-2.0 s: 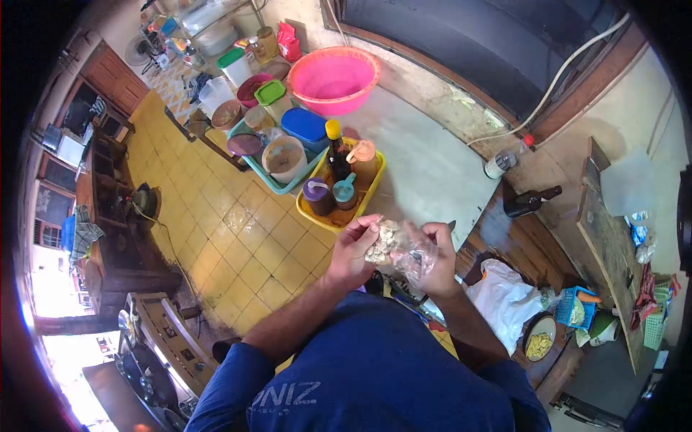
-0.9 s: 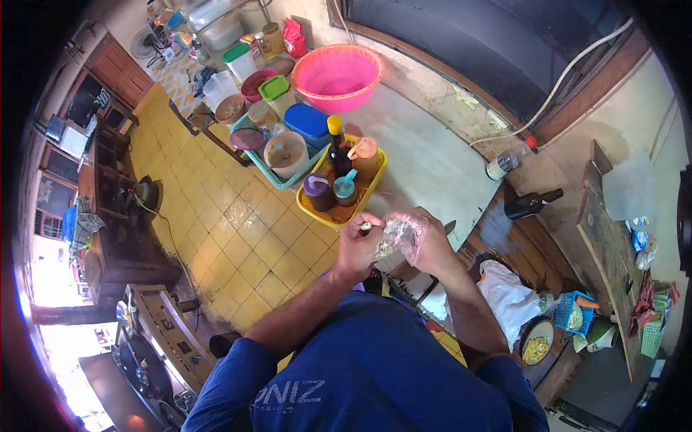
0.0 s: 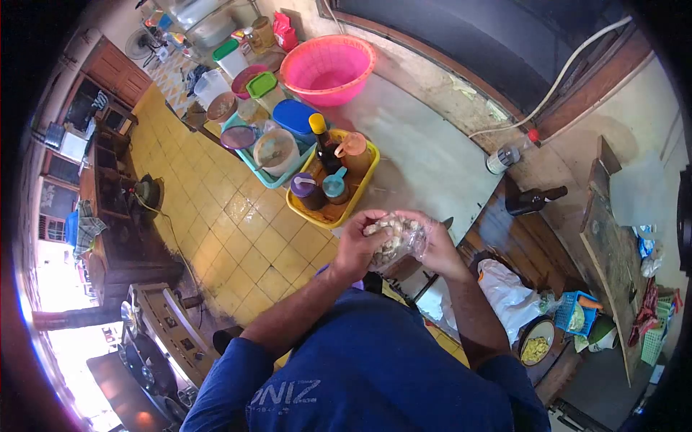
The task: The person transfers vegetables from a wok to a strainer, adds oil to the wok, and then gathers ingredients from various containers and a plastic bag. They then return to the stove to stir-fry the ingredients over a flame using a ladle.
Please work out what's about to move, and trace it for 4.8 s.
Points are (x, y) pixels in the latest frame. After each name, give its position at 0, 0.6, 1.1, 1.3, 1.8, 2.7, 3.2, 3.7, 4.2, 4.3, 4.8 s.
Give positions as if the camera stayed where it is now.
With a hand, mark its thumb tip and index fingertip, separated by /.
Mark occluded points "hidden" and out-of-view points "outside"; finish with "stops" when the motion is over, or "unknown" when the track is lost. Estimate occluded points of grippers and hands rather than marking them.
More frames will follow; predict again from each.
clear plastic bag of meat pieces: (396, 238) (425, 222) (439, 210) (434, 208) (422, 202) (418, 196) (421, 194) (431, 198) (420, 194) (413, 199) (392, 217)
handful of pale meat pieces: hidden hidden hidden hidden (436, 225) (436, 217) (443, 209) (444, 216) (452, 223) (452, 222) hidden
left hand: (389, 228)/(387, 213) (402, 227)/(402, 219) (414, 233)/(414, 219) (411, 227)/(409, 216) (411, 211)/(407, 204) (411, 214)/(413, 207) (416, 215)/(419, 210) (417, 213)/(423, 211) (406, 186)/(410, 181) (397, 191)/(402, 186) (399, 229)/(409, 213)
right hand: (403, 231)/(399, 216) (407, 225)/(409, 217) (423, 217)/(423, 215) (426, 218)/(423, 216) (429, 228)/(432, 232) (433, 207)/(429, 207) (434, 204)/(432, 204) (451, 204)/(448, 204) (463, 209)/(450, 208) (463, 209)/(449, 209) (423, 221)/(415, 221)

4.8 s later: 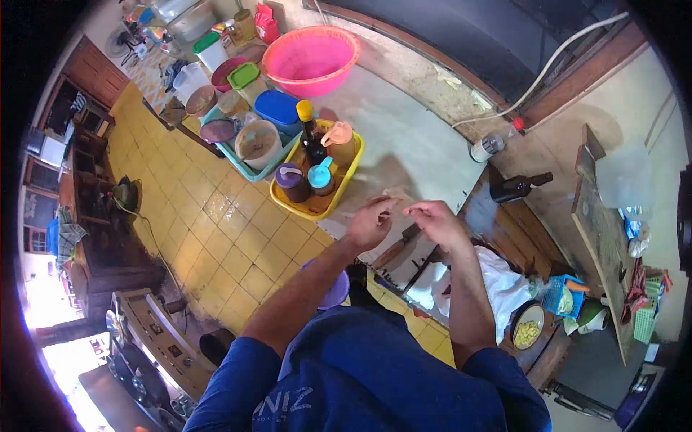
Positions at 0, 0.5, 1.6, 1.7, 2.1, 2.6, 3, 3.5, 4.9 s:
clear plastic bag of meat pieces: (394, 200) (399, 185) (413, 183) (412, 179) (349, 195) (283, 272) hidden hidden hidden
handful of pale meat pieces: hidden hidden hidden hidden (430, 219) (261, 265) (169, 319) (141, 367) (146, 380)
left hand: (389, 218)/(399, 200) (382, 201)/(385, 178) (399, 207)/(393, 202) (401, 206)/(395, 200) (381, 220)/(374, 205) (241, 346)/(239, 340) (260, 405)/(264, 404) (237, 377)/(239, 374) (206, 362)/(212, 360)
right hand: (413, 208)/(405, 209) (403, 193)/(402, 195) (410, 202)/(409, 197) (408, 199)/(407, 193) (430, 193)/(424, 198) (223, 273)/(221, 279) (144, 338)/(147, 343) (121, 378)/(122, 378) (104, 340)/(106, 346)

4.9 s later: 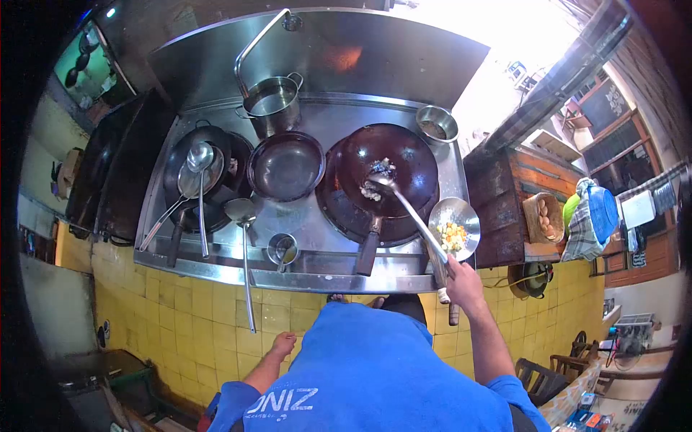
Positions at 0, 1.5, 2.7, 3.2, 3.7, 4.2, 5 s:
long-handled steel ladle: (416, 219) (408, 210) (440, 209) (449, 199) (496, 182) (432, 200) (433, 209)
perforated steel strainer: (454, 229) (454, 229) (452, 227) (455, 229) (445, 215) (370, 156) (345, 140)
chopped mixed vegetables: (452, 235) (452, 235) (454, 237) (461, 240) (456, 232) (381, 171) (424, 202)
left hand: (298, 335)/(297, 334) (299, 359)/(301, 358) (459, 304)/(456, 309) (465, 291)/(462, 296) (434, 306)/(429, 301) (368, 241)/(364, 244) (375, 250)/(366, 244)
right hand: (453, 276)/(451, 253) (415, 263)/(419, 248) (475, 252)/(471, 233) (489, 242)/(482, 224) (526, 246)/(527, 223) (460, 267)/(462, 245) (460, 261)/(460, 241)

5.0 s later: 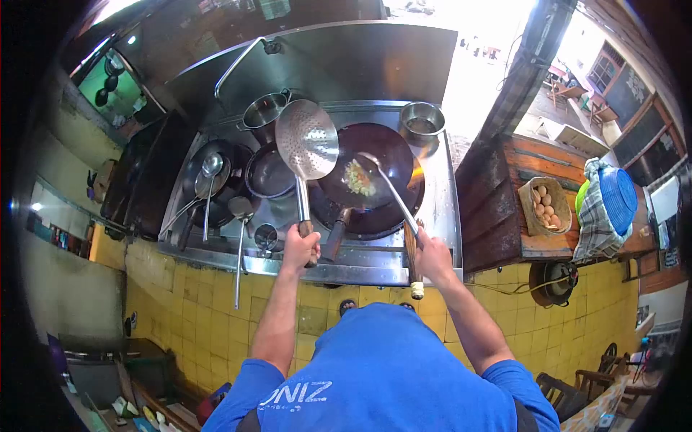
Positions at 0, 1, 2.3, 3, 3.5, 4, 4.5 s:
long-handled steel ladle: (397, 197) (400, 199) (388, 197) (403, 179) (381, 195) (359, 220) (370, 201)
perforated steel strainer: (307, 139) (289, 158) (310, 222) (338, 224) (185, 218) (190, 185) (196, 178)
left hand: (319, 231)/(313, 225) (303, 253)/(299, 246) (335, 329)/(330, 319) (356, 339)/(349, 327) (217, 275)/(218, 271) (192, 210)/(195, 211) (197, 218)/(200, 221)
right hand: (421, 248)/(422, 227) (437, 237)/(431, 219) (433, 235)/(428, 213) (437, 221)/(432, 202) (415, 236)/(411, 216) (386, 273)/(387, 247) (382, 237)/(385, 216)

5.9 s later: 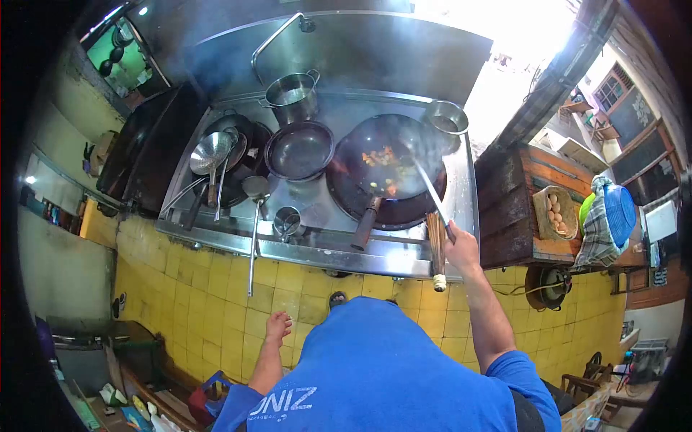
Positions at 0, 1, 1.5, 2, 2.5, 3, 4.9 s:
long-handled steel ladle: (428, 185) (397, 217) (398, 187) (396, 201) (409, 201) (442, 173) hidden
left hand: (285, 313)/(285, 310) (273, 325)/(274, 324) (269, 314)/(270, 312) (273, 330)/(274, 328) (286, 319)/(288, 317) (339, 350)/(336, 348) outside
right hand: (451, 238)/(449, 218) (425, 286)/(425, 261) (411, 233)/(418, 213) (424, 268)/(423, 243) (432, 260)/(432, 237) (463, 227)/(462, 208) (420, 266)/(418, 269)

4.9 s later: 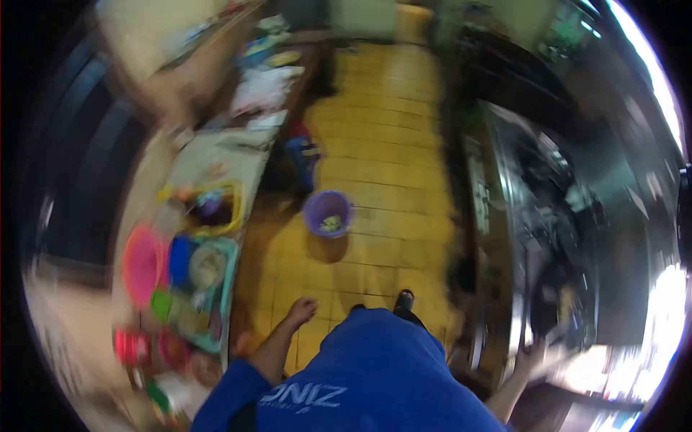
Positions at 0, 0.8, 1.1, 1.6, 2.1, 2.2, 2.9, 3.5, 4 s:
long-handled steel ladle: hidden (194, 254) (186, 360) (199, 367) (207, 341) (207, 337) (206, 347) (210, 350) (208, 352)
small metal spoon: hidden hidden hidden (201, 265) (210, 261) (210, 262) (214, 264) (185, 282) (180, 259)
left hand: (316, 301)/(317, 301) (262, 276)/(261, 271) (241, 384)/(240, 380) (240, 417)/(240, 413) (242, 390)/(244, 388) (243, 383)/(245, 382) (245, 394)/(246, 392) (249, 402)/(249, 397) (256, 401)/(256, 394)
right hand: (536, 336)/(534, 335) (258, 274)/(256, 279) (221, 270)/(218, 260) (202, 259)/(202, 259) (208, 242)/(210, 247) (208, 242)/(210, 247) (210, 246)/(211, 250) (187, 261)/(187, 264) (185, 245)/(185, 247)

